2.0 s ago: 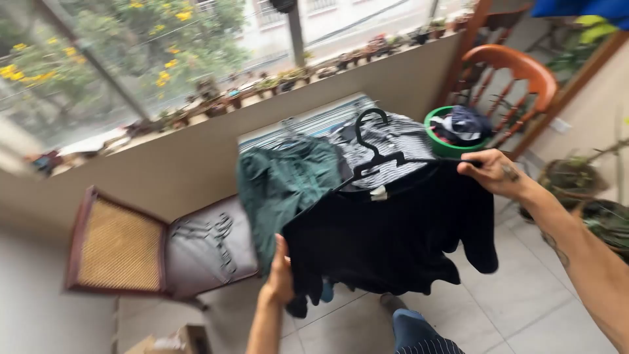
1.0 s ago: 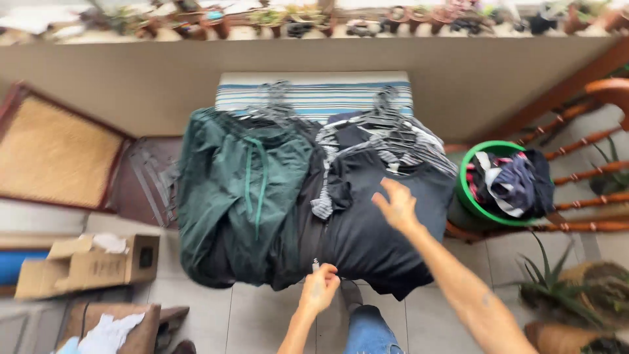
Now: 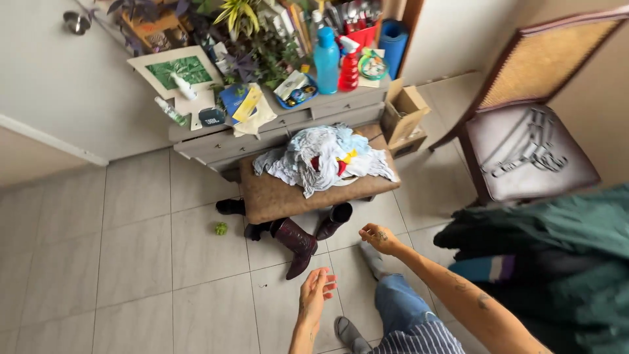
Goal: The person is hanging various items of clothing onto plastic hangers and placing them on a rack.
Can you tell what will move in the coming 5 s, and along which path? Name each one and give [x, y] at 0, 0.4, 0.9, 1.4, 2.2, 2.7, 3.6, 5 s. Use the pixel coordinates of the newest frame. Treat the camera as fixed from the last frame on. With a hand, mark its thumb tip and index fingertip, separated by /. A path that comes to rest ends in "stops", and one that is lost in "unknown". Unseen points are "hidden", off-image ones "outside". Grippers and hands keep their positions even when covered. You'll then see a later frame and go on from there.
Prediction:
light blue T-shirt with wing print: [329, 141] [329, 141] [329, 141] [315, 142] [288, 90] [328, 187] [389, 194] [432, 191]
left hand: [320, 271]/[330, 270] [306, 223]/[314, 225] unknown
right hand: [359, 231]/[362, 233] [339, 182]/[341, 176] [309, 152]/[303, 140] [313, 153]/[313, 147] [284, 25]/[289, 21] [357, 163]/[354, 153] [417, 155]/[403, 160] [494, 149]/[488, 131]

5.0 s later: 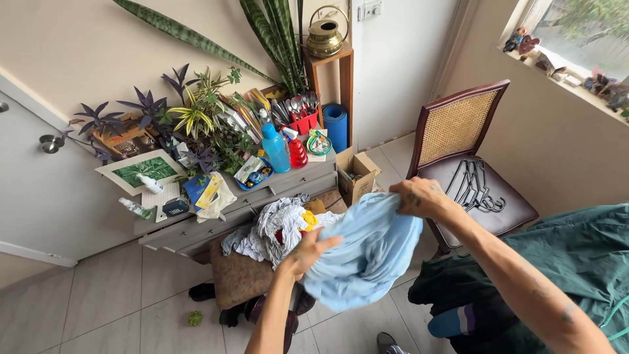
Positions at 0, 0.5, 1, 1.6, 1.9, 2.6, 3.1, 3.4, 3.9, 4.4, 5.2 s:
light blue T-shirt with wing print: [364, 254] [369, 243] [342, 261] [338, 246] [337, 259] [371, 247] [378, 210] [354, 218] [331, 260] [380, 240] [334, 286]
left hand: [334, 233]/[339, 227] [339, 226]/[348, 229] [340, 230]/[341, 218] [327, 224]/[340, 229] [337, 232]/[314, 219] [353, 251]/[350, 229] [357, 216]/[350, 216] [302, 185]/[312, 181] [314, 179]/[312, 194] [372, 235]/[348, 210] [368, 227]/[357, 211]
right hand: [398, 212]/[392, 197] [388, 202]/[381, 197] [363, 240]/[371, 231] [359, 233]/[367, 225] [358, 265]/[386, 255] [354, 219]/[353, 221] [401, 166]/[397, 160] [431, 146]/[439, 146] [347, 235]/[344, 229] [355, 179]/[345, 194] [349, 266]/[349, 269]

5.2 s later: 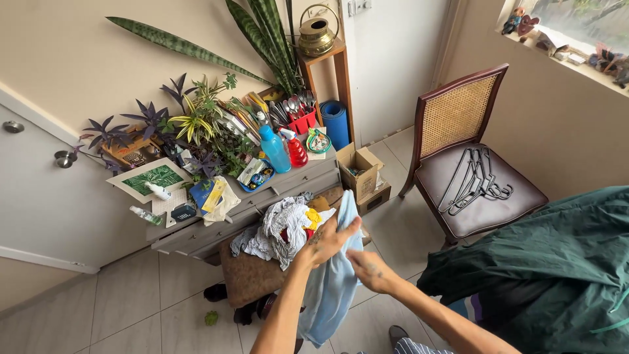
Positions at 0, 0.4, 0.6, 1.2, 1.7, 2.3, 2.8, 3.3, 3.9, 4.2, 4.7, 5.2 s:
light blue T-shirt with wing print: [332, 280] [329, 240] [345, 246] [346, 274] [318, 248] [331, 237] [306, 178] [286, 130] [263, 146] [258, 159] [247, 132] [249, 148]
left hand: [359, 221]/[351, 206] [326, 229]/[324, 210] [347, 236]/[343, 213] [301, 210]/[305, 225] [338, 232]/[347, 222] [256, 211]/[260, 191] [255, 156]/[233, 128] [163, 98]/[174, 95] [103, 94]/[124, 109] [51, 69]/[59, 73] [35, 59]/[43, 62] [83, 75]/[85, 78]
right hand: [348, 261]/[349, 263] [336, 271]/[338, 268] [327, 279]/[318, 268] [393, 262]/[382, 259] [376, 213]/[372, 194] [363, 159]/[356, 153] [380, 92]/[375, 70] outside outside [325, 26]/outside [312, 5]/outside [311, 24]/[336, 4]

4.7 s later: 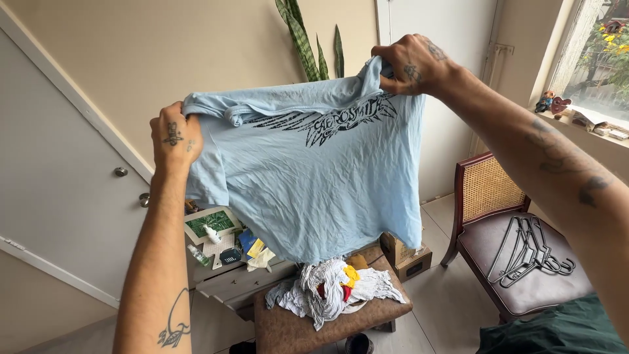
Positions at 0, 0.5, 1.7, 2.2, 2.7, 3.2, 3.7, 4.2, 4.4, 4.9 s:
light blue T-shirt with wing print: [314, 172] [313, 186] [432, 261] [408, 307] [446, 247] [516, 270] [503, 297] outside outside outside
black plastic hanger: hidden hidden [516, 257] [526, 251] [583, 232] outside outside stops
left hand: [191, 115]/[192, 118] [210, 127]/[208, 129] [416, 263]/[416, 268] [400, 329]/[400, 329] [436, 254]/[439, 253] [512, 239]/[528, 227] [548, 215]/[544, 177] outside/[511, 340] [511, 348]/outside [501, 346]/[502, 330]
right hand: [373, 85]/[387, 66] [371, 97]/[388, 85] [489, 281]/[495, 289] [512, 287]/[521, 291] [587, 278]/[572, 281] outside outside [550, 336]/[532, 340] [567, 346]/[552, 341] outside

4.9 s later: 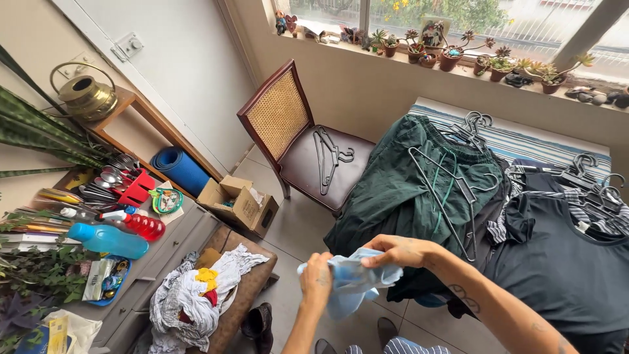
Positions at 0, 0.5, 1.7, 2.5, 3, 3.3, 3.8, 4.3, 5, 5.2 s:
light blue T-shirt with wing print: [354, 280] [363, 258] [338, 272] [376, 298] [361, 313] [360, 310] [324, 328] [343, 270] [340, 282] [278, 282]
black plastic hanger: [452, 195] [452, 195] [444, 263] [428, 240] [413, 248] [405, 252] [383, 324] [329, 319] [263, 314] [266, 308]
left hand: [329, 264]/[325, 252] [340, 243]/[332, 241] [340, 273]/[331, 254] [277, 316]/[282, 314] [301, 304]/[302, 280] [289, 302]/[288, 287] [289, 313]/[284, 295] [259, 320]/[260, 312] [259, 287]/[258, 284] [260, 259]/[251, 254]
right hand: [364, 265]/[359, 268] [415, 235]/[417, 248] [415, 236]/[410, 244] outside unknown

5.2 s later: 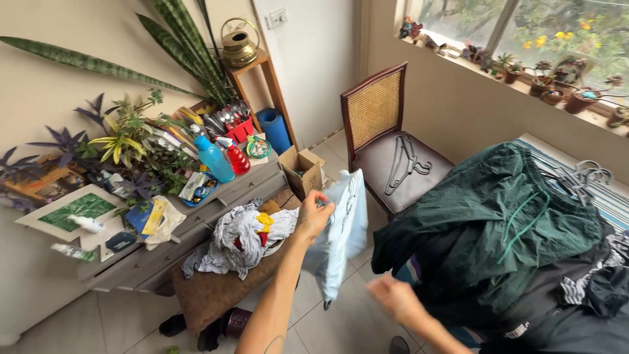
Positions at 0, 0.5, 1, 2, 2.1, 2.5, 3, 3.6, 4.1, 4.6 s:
light blue T-shirt with wing print: [340, 231] [327, 216] [356, 252] [310, 258] [312, 260] [327, 261] [337, 280] [355, 252] [336, 245] [345, 260]
black plastic hanger: [329, 241] [304, 205] [285, 208] [286, 226] [286, 228] [320, 220] [328, 227] [365, 201] [324, 193] [356, 206]
left hand: [334, 206]/[326, 200] [297, 179]/[288, 174] [263, 186]/[248, 184] [292, 218]/[283, 206] [286, 212]/[274, 203] [319, 204]/[302, 192] [331, 218]/[319, 196] [271, 247]/[265, 228] [301, 204]/[298, 205] [329, 211]/[324, 210]
right hand: [375, 283]/[381, 286] [323, 279]/[331, 275] [458, 296]/[448, 287] [364, 205]/[365, 202] [373, 206]/[375, 200] [358, 215]/[356, 209] [340, 234]/[334, 226] [388, 199]/[381, 189] [420, 209]/[419, 196] [422, 222]/[418, 214]

